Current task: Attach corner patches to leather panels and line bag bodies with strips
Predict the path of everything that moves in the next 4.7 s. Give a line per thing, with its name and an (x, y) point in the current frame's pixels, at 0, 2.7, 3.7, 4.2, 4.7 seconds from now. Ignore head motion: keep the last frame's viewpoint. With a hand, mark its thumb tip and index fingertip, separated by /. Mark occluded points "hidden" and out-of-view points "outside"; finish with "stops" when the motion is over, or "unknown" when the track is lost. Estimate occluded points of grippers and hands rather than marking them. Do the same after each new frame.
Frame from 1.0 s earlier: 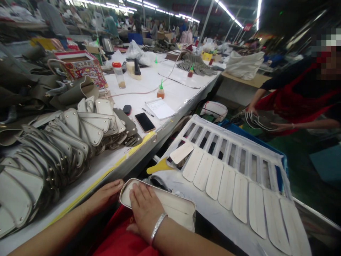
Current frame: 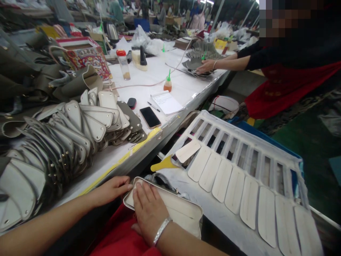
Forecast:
olive leather bag body with cream lining: (164, 206) (162, 216) (155, 211) (154, 208) (151, 207)
right hand: (129, 227)/(133, 190) (195, 221)/(190, 213) (180, 203)/(174, 198) (161, 193)/(155, 190) (139, 184)/(135, 184)

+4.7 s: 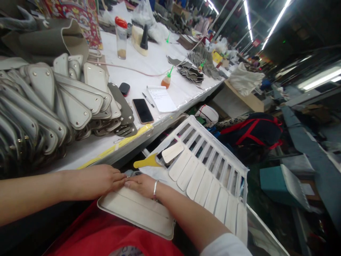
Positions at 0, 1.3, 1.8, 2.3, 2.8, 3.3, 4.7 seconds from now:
olive leather bag body with cream lining: (136, 209) (144, 216) (143, 216) (141, 216) (140, 216) (140, 214) (139, 203)
right hand: (126, 184)/(120, 183) (193, 243)/(188, 247) (190, 218)/(191, 222) (199, 230)/(200, 232) outside/(170, 254) (174, 249)/(170, 249) (158, 221)/(144, 230)

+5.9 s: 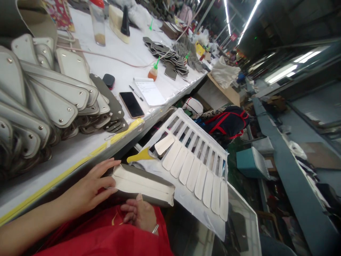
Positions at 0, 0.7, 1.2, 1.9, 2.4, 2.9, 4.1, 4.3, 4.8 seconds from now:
olive leather bag body with cream lining: (142, 185) (140, 185) (141, 188) (140, 195) (140, 195) (143, 198) (127, 197) (131, 196) (136, 196)
yellow plastic scraper: (142, 156) (142, 156) (142, 156) (143, 155) (142, 147) hidden (176, 199) (176, 197) (179, 197)
left hand: (114, 189)/(111, 191) (107, 187)/(104, 192) (105, 191)/(116, 180) (140, 161)/(136, 159) (145, 159)/(134, 162) (195, 208)/(183, 208) (177, 183)/(170, 196) (180, 182)/(174, 194) (182, 189)/(178, 199)
right hand: (140, 190)/(126, 202) (119, 186)/(104, 201) (107, 184)/(99, 205) (191, 199)/(186, 200) (196, 191)/(187, 192) unknown

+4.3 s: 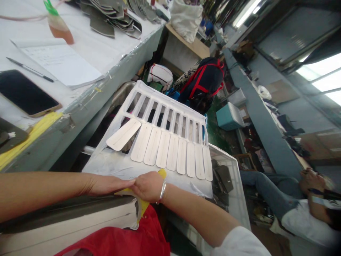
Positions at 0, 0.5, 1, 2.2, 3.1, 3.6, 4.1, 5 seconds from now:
olive leather bag body with cream lining: (72, 226) (75, 226) (71, 235) (66, 228) (67, 226) (65, 225) (65, 222) (64, 226)
yellow plastic scraper: (145, 193) (147, 190) (147, 195) (166, 218) (170, 224) (149, 177) (142, 178) (148, 241)
left hand: (134, 182)/(134, 196) (132, 194)/(133, 207) (135, 200)/(140, 205) (119, 251)/(132, 199) (116, 244)/(132, 201) (121, 242)/(132, 202) (118, 243)/(130, 202) (118, 231)/(136, 202)
right hand: (130, 187)/(136, 187) (125, 191)/(134, 190) (127, 194)/(134, 195) (164, 201)/(161, 210) (167, 219)/(163, 203) (136, 176)/(137, 167) (129, 178)/(126, 173) (140, 241)/outside

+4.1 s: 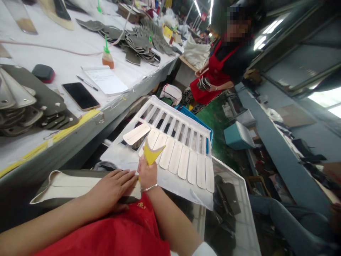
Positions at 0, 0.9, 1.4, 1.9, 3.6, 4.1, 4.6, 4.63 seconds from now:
olive leather bag body with cream lining: (87, 188) (91, 188) (87, 188) (87, 185) (87, 185) (86, 182) stops
yellow plastic scraper: (150, 157) (148, 209) (146, 208) (144, 205) (140, 196) (141, 191) (140, 185) (140, 185)
left hand: (124, 206)/(138, 178) (126, 197)/(143, 176) (129, 194)/(142, 178) (127, 190)/(143, 176) (128, 188)/(139, 174) (133, 191)/(141, 172) (131, 184)/(141, 171) (131, 184)/(141, 171)
right hand: (141, 155)/(138, 154) (142, 207)/(144, 223) (139, 202)/(142, 223) (138, 201)/(133, 211) (135, 199)/(129, 190) (134, 196)/(127, 194) (133, 187)/(127, 189) (133, 188)/(127, 189)

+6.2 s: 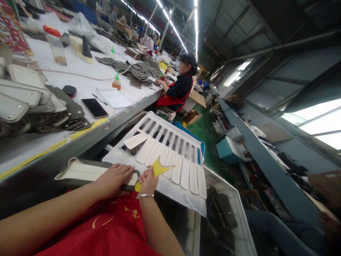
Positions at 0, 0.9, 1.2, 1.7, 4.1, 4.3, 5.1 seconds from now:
olive leather bag body with cream lining: (97, 174) (96, 171) (98, 173) (94, 171) (106, 178) (104, 172) hidden
yellow plastic scraper: (156, 171) (138, 159) (158, 165) (140, 166) (87, 158) (89, 159) hidden
left hand: (126, 192)/(136, 169) (128, 187)/(135, 171) (125, 194)/(135, 170) (129, 190)/(135, 169) (68, 181)/(71, 177) (69, 164)/(77, 163) outside
right hand: (152, 163)/(150, 166) (136, 161)/(135, 164) (154, 162)/(151, 162) (138, 165)/(139, 162) (66, 154)/(80, 155) (71, 154)/(84, 157) unknown

